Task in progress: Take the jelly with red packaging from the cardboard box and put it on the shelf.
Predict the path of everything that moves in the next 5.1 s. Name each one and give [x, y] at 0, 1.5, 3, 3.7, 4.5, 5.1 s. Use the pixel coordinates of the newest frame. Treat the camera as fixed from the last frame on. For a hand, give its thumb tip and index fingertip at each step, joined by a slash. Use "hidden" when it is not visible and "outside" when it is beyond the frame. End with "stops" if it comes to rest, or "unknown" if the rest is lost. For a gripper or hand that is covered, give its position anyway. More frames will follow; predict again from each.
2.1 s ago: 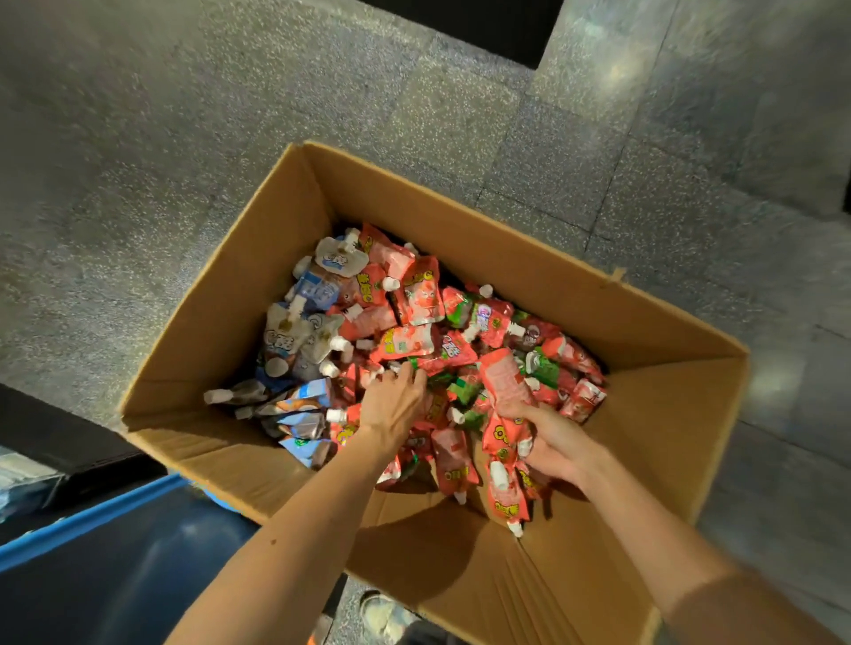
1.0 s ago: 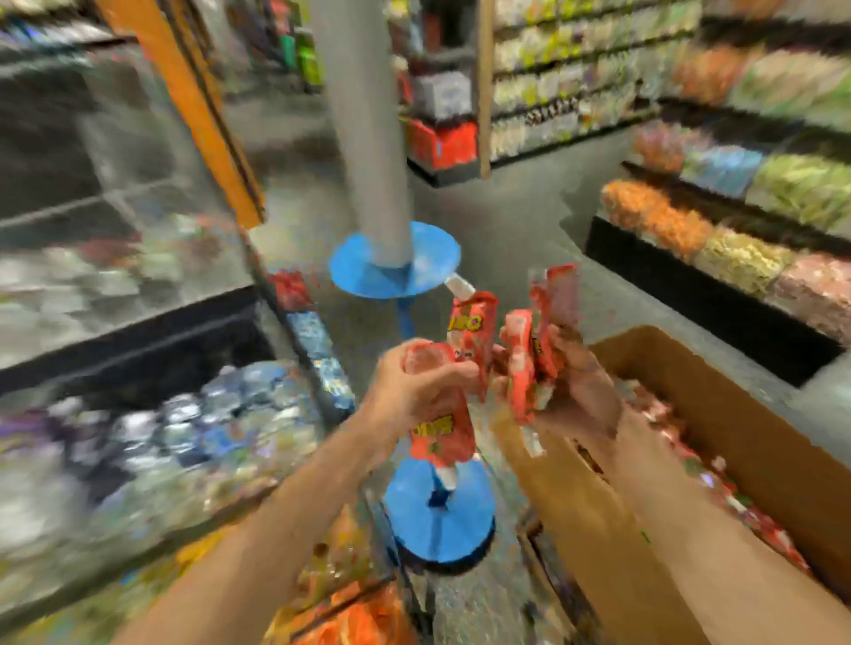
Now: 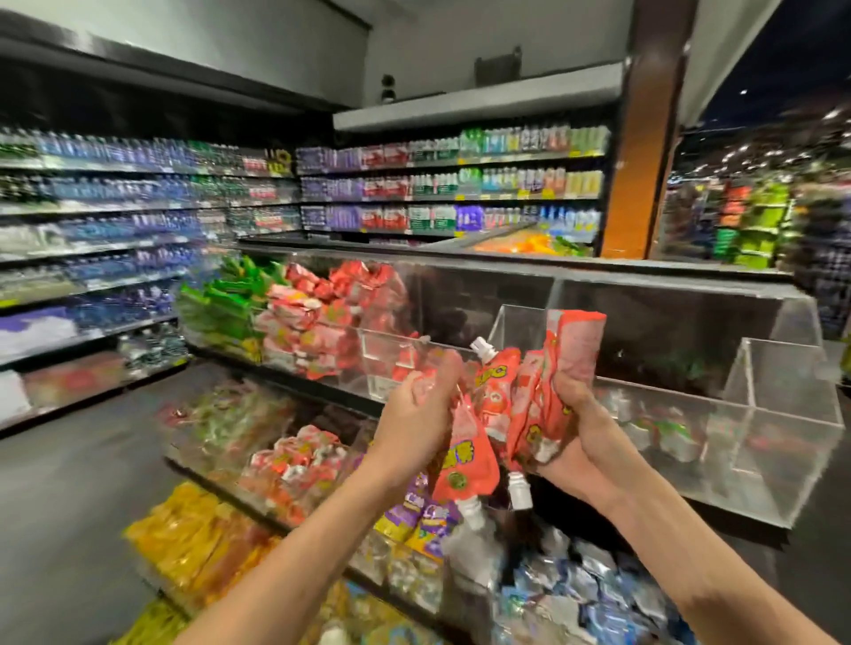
bunch of red jelly pouches: [548, 392] [444, 281] [493, 298] [479, 276] [465, 278] [473, 332]
red jelly pouch: [460, 452] [404, 343] stops
red jelly pouch: [496, 390] [400, 279] [446, 350] [436, 350] stops
red jelly pouch: hidden hidden hidden [459, 307] [432, 302] [446, 306]
left hand: [460, 347]/[457, 402] [440, 347]/[437, 345] [451, 352]/[457, 349] [473, 278]/[482, 304] [434, 295]/[447, 279] [444, 313]/[452, 290]
right hand: [557, 388]/[504, 373] [430, 270]/[441, 268] [475, 283]/[487, 294] [462, 260]/[468, 276] [450, 273]/[460, 245] [472, 323]/[475, 314]

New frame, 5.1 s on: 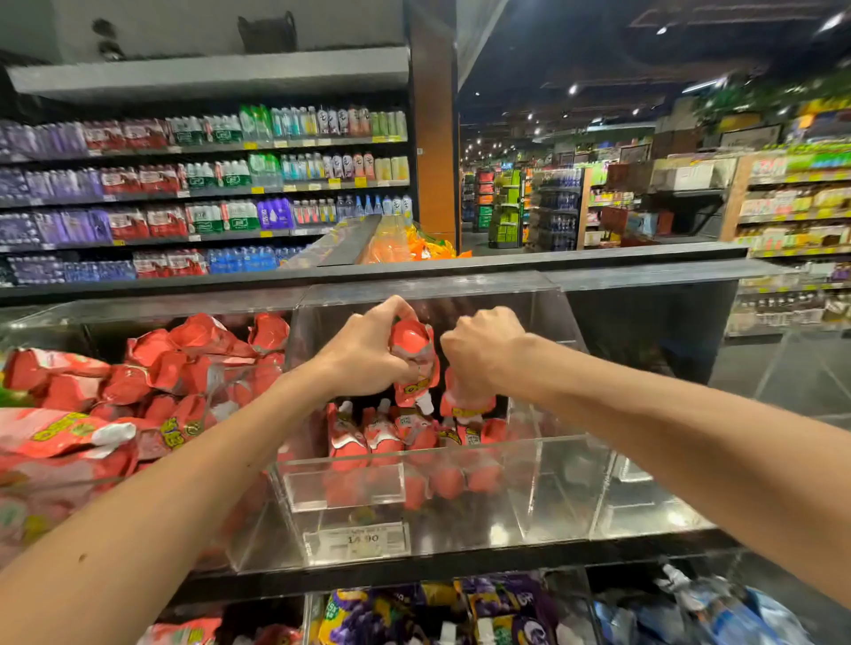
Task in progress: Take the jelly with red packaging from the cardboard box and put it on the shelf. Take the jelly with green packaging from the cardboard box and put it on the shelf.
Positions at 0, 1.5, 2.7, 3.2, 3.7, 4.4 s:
left hand: [414, 374]/[416, 333] [536, 446]/[532, 435] outside outside outside outside
right hand: [458, 378]/[464, 364] [625, 523]/[614, 465] outside outside outside outside

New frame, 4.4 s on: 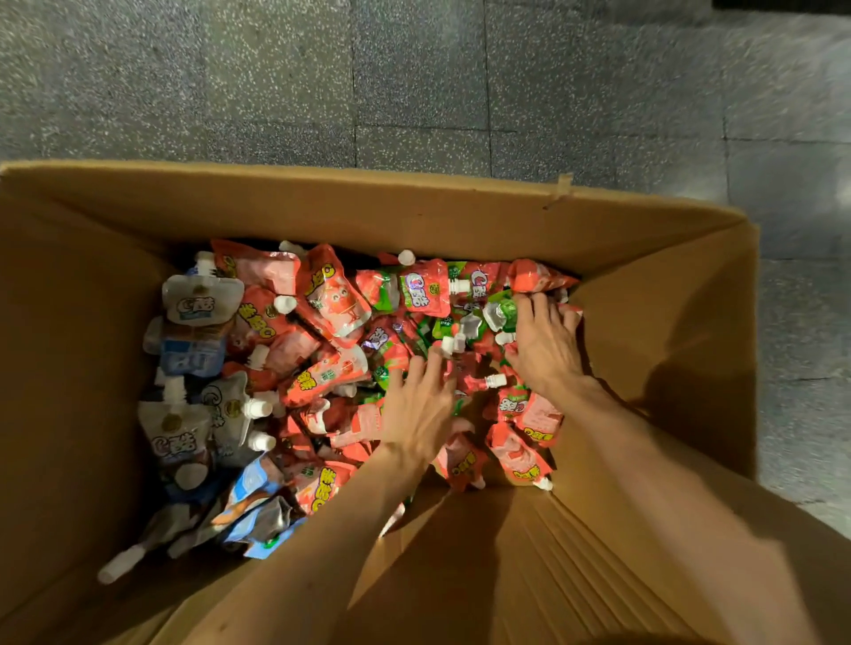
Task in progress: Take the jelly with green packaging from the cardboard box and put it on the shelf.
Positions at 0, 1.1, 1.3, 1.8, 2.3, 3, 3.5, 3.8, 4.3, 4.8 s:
bunch of green and red jelly pouches: hidden [496, 457] outside hidden hidden hidden hidden hidden hidden hidden
left hand: [462, 413]/[442, 364] [462, 474]/[464, 449] outside/[494, 602] unknown
right hand: [506, 348]/[519, 299] [512, 442]/[491, 384] outside/[443, 588] unknown

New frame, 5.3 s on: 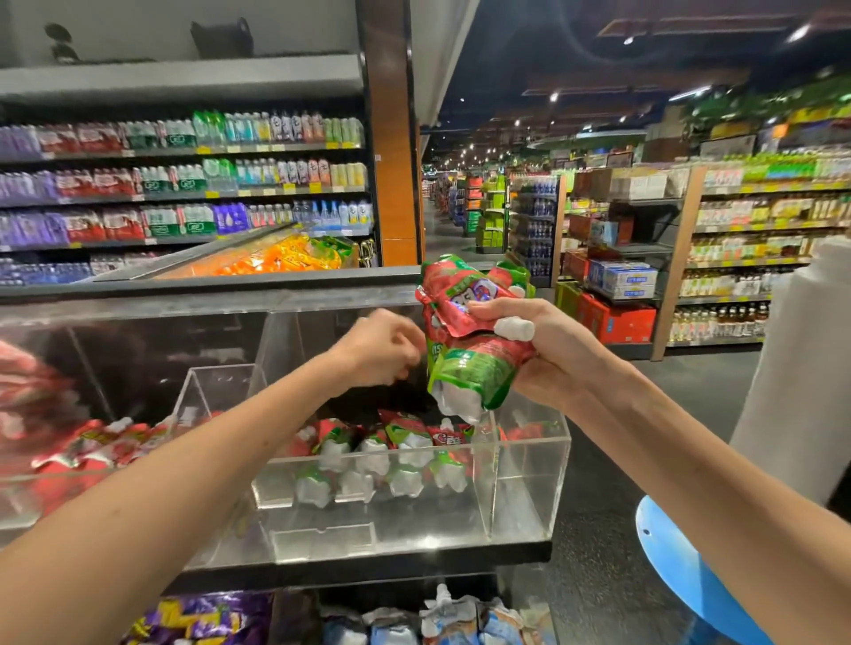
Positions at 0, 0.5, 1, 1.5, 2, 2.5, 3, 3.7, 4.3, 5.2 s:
bunch of green and red jelly pouches: [473, 332] [449, 307] [487, 291] [511, 292] [501, 298] [460, 299] [502, 277] [516, 283] [449, 314] [388, 389]
green and red jelly pouch: [475, 374] [415, 366] [390, 385] [446, 419] [447, 429] [447, 429] [447, 429] [447, 429] [447, 429] hidden
green and red jelly pouch: hidden hidden hidden hidden [486, 292] [425, 283] [404, 361] [487, 414] hidden hidden
green and red jelly pouch: hidden hidden hidden hidden hidden hidden [461, 276] [489, 280] [400, 307] [329, 499]
left hand: [413, 348]/[426, 358] [434, 363]/[426, 328] [388, 389]/[387, 337] [423, 423]/[468, 409] [427, 318]/[437, 319] [398, 259]/[389, 239] [404, 365]/[404, 317] [469, 414]/[504, 407] [376, 298]/[401, 301] [324, 489]/[339, 482]
right hand: [463, 314]/[444, 308] [426, 303]/[422, 300] [474, 290]/[470, 285] [494, 293]/[491, 288] [484, 304]/[479, 296] [466, 253]/[415, 277] [471, 278]/[466, 277] [477, 294]/[472, 286] [434, 275]/[417, 288] [397, 414]/[390, 364]

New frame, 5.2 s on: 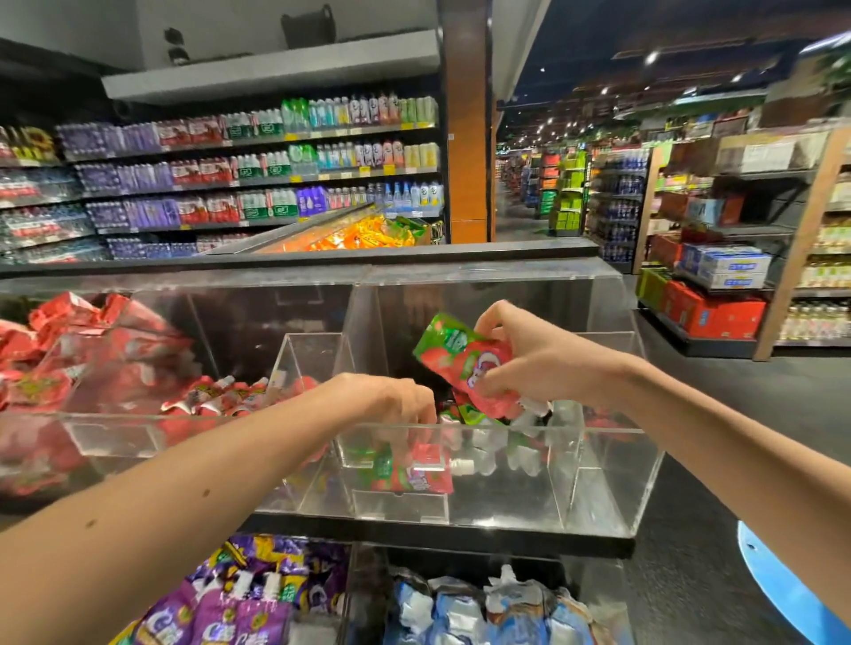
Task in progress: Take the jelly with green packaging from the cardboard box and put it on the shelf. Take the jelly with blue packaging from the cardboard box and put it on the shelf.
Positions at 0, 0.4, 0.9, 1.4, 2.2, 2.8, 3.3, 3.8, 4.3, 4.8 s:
bunch of green and red jelly pouches: [471, 366] [440, 456] [414, 460] stops
green and red jelly pouch: [410, 467] [407, 468] [411, 485] stops
left hand: [400, 458]/[415, 453] [394, 447]/[414, 423] [404, 435]/[405, 433] [441, 373]/[440, 349] outside outside outside outside outside outside
right hand: [478, 392]/[472, 341] [432, 455]/[417, 443] [405, 451]/[405, 436] [512, 417]/[515, 403] unknown

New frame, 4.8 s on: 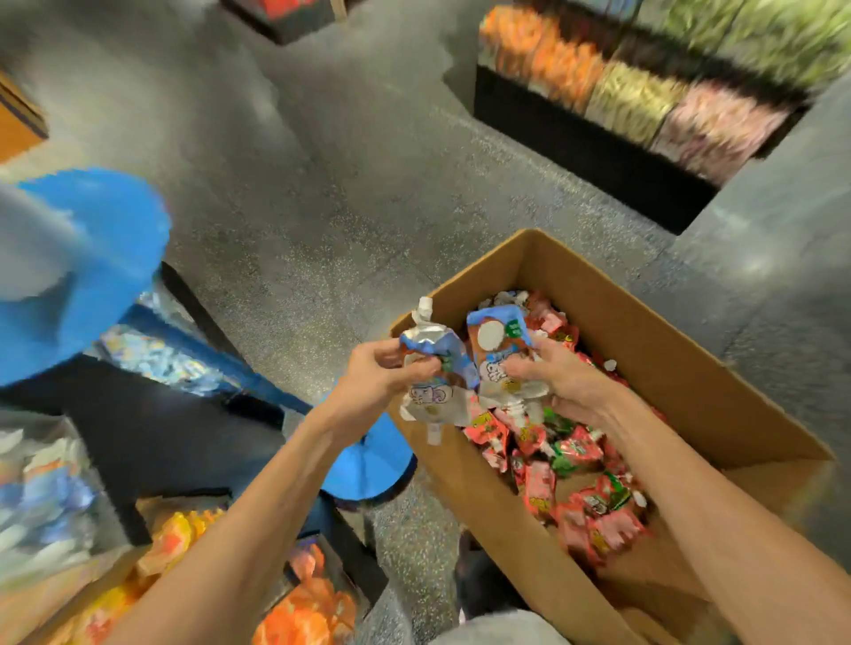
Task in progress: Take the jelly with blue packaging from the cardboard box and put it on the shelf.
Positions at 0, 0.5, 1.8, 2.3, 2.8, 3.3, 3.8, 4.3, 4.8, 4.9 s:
bunch of blue and white jelly pouches: [504, 355] outside outside outside outside outside outside outside outside outside
blue and white jelly pouch: [436, 376] outside outside outside outside hidden hidden hidden hidden hidden
left hand: [442, 372]/[443, 358] outside outside outside outside outside outside outside outside outside
right hand: [496, 372]/[488, 345] outside outside outside outside outside outside outside outside outside

